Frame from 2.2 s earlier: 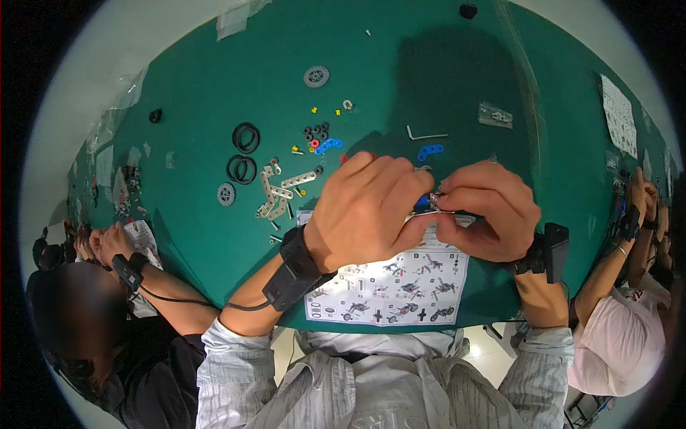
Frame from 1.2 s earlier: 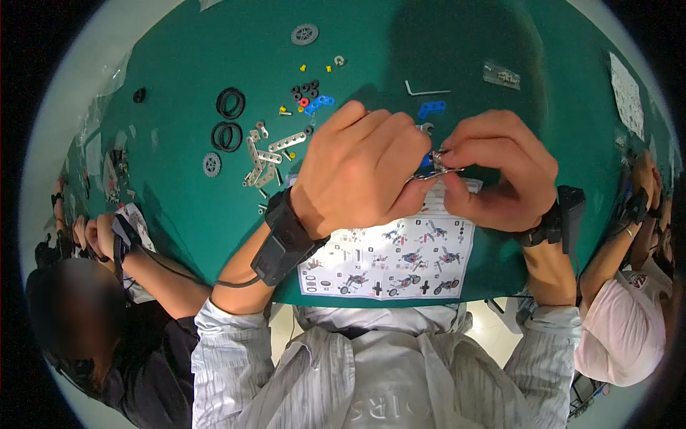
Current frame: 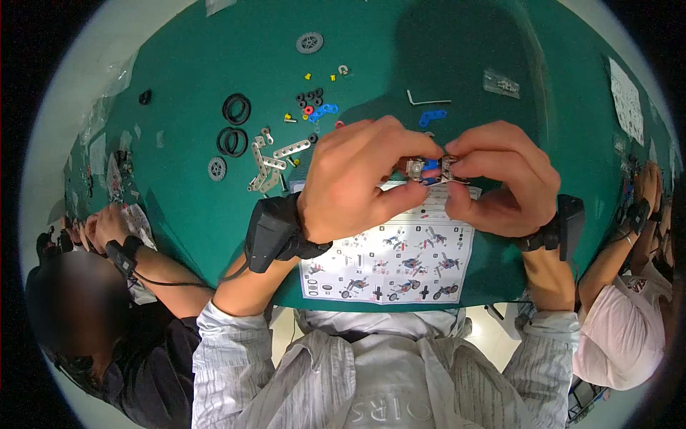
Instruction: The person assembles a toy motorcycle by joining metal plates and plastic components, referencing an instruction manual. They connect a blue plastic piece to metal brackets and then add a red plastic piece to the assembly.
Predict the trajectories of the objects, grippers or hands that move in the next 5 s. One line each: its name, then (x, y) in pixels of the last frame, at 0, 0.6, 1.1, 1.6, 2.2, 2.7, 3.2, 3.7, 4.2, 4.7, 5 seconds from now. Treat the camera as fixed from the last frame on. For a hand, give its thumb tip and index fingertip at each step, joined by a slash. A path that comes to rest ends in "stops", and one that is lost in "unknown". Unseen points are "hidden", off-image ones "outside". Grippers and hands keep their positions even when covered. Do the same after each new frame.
metal and blue plastic toy assembly: (431, 168) (432, 163) (438, 157) (441, 167) (446, 177) (446, 185) (439, 190) (430, 189) (416, 173) (433, 175) (430, 172)
left hand: (416, 182)/(426, 151) (407, 171)/(427, 143) (406, 163)/(429, 135) (411, 167)/(441, 147) (409, 164)/(442, 150) (413, 180)/(439, 158) (422, 193)/(440, 164) (424, 195)/(439, 163) (409, 184)/(428, 151) (416, 185)/(421, 165) (414, 193)/(420, 174)
right hand: (444, 181)/(457, 165) (449, 172)/(462, 159) (454, 167)/(466, 155) (455, 173)/(464, 163) (450, 190)/(466, 174) (450, 188)/(467, 177) (445, 189)/(463, 173) (446, 188)/(461, 170) (441, 186)/(451, 166) (441, 186)/(442, 164) (436, 180)/(440, 163)

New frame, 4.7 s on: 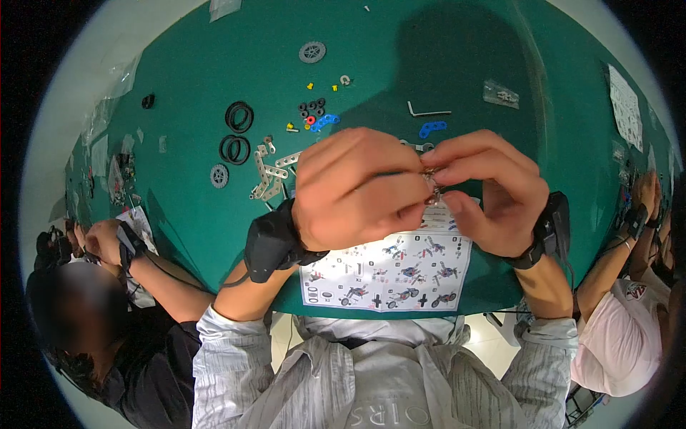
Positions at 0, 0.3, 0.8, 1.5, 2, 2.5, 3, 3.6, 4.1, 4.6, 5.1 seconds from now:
metal and blue plastic toy assembly: (432, 188) (429, 184) (428, 181) (428, 169) (426, 172) (402, 151) (407, 147) (408, 150) (412, 150) (418, 159) (418, 161)
curved silver perforated plate: hidden hidden hidden hidden hidden hidden (440, 153) (441, 151) (436, 157) (431, 164) (427, 171)
left hand: (415, 197)/(421, 179) (414, 205)/(419, 187) (408, 200)/(416, 185) (411, 185)/(416, 180) (411, 181)/(416, 173) (404, 154)/(401, 143) (409, 159)/(404, 144) (413, 165)/(410, 146) (409, 158)/(416, 142) (408, 165)/(419, 150) (409, 169)/(425, 146)
right hand: (440, 198)/(441, 178) (435, 192)/(439, 176) (440, 182)/(441, 170) (439, 175)/(438, 169) (454, 151)/(460, 145) (455, 154)/(460, 148) (452, 159)/(453, 143) (436, 162)/(443, 148) (438, 164)/(449, 153) (443, 171)/(448, 159) (443, 173)/(448, 163)

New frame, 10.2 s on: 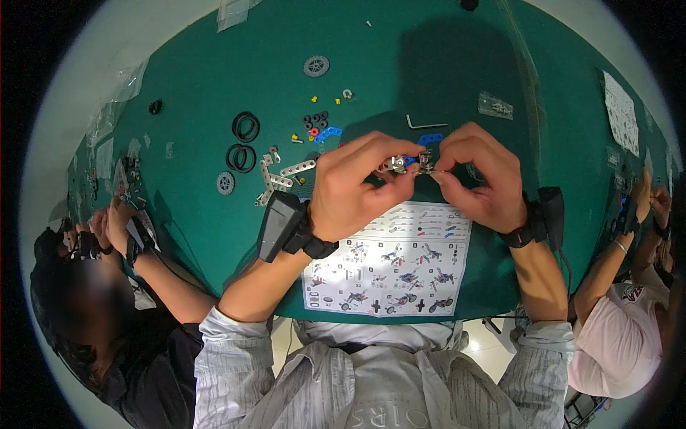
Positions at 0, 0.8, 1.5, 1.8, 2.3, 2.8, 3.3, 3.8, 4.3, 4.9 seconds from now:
metal and blue plastic toy assembly: (407, 162) (392, 142) (393, 141) (392, 140) (394, 142) (395, 143) (395, 144) (394, 145) (394, 145) (384, 111)
curved silver perforated plate: (431, 172) (432, 143) (431, 146) (431, 145) hidden hidden hidden hidden hidden hidden
left hand: (410, 170)/(414, 150) (393, 152)/(398, 132) (396, 150)/(399, 131) (396, 148)/(400, 130) (396, 150)/(402, 131) (396, 152)/(401, 134) (396, 153)/(399, 135) (396, 151)/(403, 134) (397, 152)/(400, 134) (370, 113)/(382, 119)
right hand: (438, 175)/(442, 163) (449, 153)/(455, 143) (451, 156)/(456, 148) (451, 156)/(447, 143) (446, 170)/(441, 161) (448, 175)/(437, 158) (452, 166)/(440, 150) (452, 163)/(448, 151) (458, 155)/(449, 137) (455, 149)/(453, 138)

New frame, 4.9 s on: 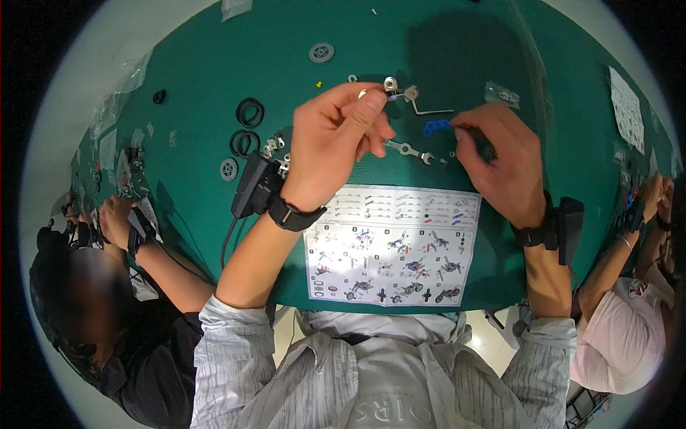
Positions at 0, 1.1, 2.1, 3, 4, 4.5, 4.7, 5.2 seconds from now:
metal and blue plastic toy assembly: (392, 94) (393, 109) (383, 103) (412, 110) (434, 135) stops
curved silver perforated plate: hidden hidden (480, 141) (450, 147) (438, 147) stops
left hand: (379, 96)/(390, 103) (371, 95)/(409, 102) (342, 86)/(408, 96) (394, 111)/(423, 94) (418, 143)/(434, 126) (421, 140)/(440, 121) (420, 139)/(441, 120) (423, 149)/(438, 120)
right hand: (463, 135)/(461, 123) (460, 139)/(458, 130) (463, 145)/(444, 132) (455, 146)/(448, 129) (442, 154)/(461, 135) stops

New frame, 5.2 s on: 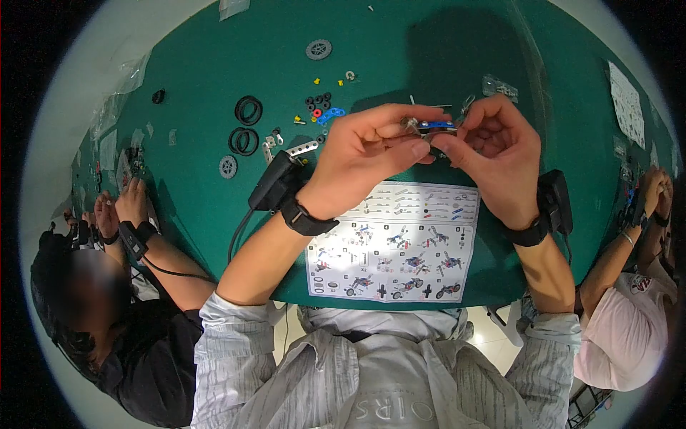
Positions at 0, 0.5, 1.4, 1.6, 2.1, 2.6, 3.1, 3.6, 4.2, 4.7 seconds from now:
metal and blue plastic toy assembly: (435, 125) (418, 114) (423, 121) (424, 126) (434, 140) (431, 133) (427, 139) (426, 142) (433, 145) (426, 140)
curved silver perforated plate: (433, 137) (424, 124) (425, 133) (426, 144) (434, 155) (432, 143) (436, 144) (435, 151) (440, 152) (436, 145)
left hand: (421, 143)/(436, 113) (408, 123)/(422, 99) (408, 131)/(422, 104) (411, 139)/(419, 108) (419, 159)/(405, 121) (416, 149)/(401, 117) (417, 156)/(432, 132) (425, 168)/(439, 132) (426, 168)/(439, 137) (420, 159)/(439, 137)
right hand: (437, 145)/(461, 126) (442, 134)/(452, 121) (441, 137)/(439, 112) (439, 147)/(439, 115) (445, 154)/(447, 126) (444, 143)/(446, 121) (447, 146)/(452, 128) (450, 143)/(456, 129) (452, 152)/(458, 137) (451, 149)/(449, 127)

